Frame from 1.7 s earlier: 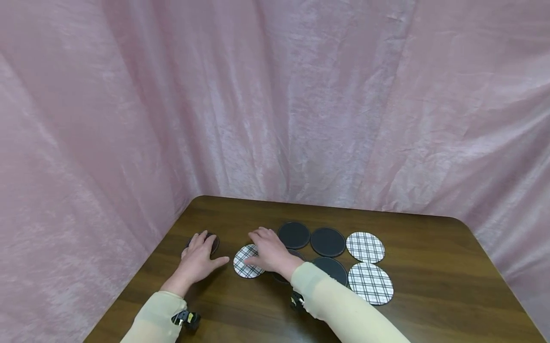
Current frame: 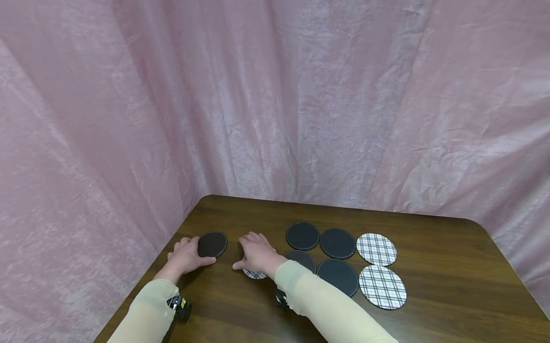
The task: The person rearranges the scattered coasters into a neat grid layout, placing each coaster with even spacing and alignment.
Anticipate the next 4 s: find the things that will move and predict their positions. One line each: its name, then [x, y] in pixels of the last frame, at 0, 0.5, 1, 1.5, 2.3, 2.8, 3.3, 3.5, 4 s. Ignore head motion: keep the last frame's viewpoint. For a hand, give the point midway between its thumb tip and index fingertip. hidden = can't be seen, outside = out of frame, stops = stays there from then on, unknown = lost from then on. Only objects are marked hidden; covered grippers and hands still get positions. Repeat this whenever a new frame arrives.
black round coaster: [212, 245] [212, 249] [214, 255] [216, 257] [219, 260] [220, 256] [229, 246] [234, 243] [248, 234]
left hand: [204, 247] [204, 252] [206, 259] [207, 262] [209, 265] [210, 260] [220, 250] [224, 247] [238, 238]
right hand: [234, 252] [235, 253] [231, 259] [229, 262] [230, 261] [231, 257] [240, 248] [244, 246] [257, 239]

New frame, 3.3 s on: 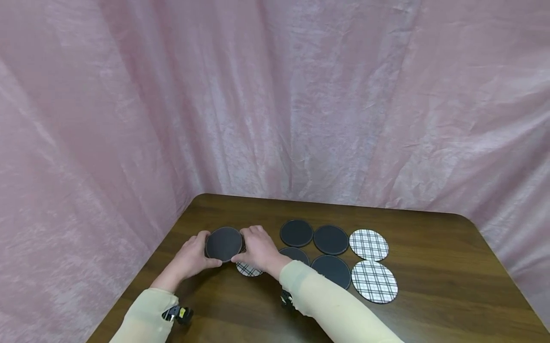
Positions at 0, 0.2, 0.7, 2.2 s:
black round coaster: [223, 244] [228, 241] [242, 232] [264, 225]
left hand: [214, 248] [218, 245] [232, 236] [255, 226]
right hand: [234, 246] [238, 244] [251, 237] [271, 227]

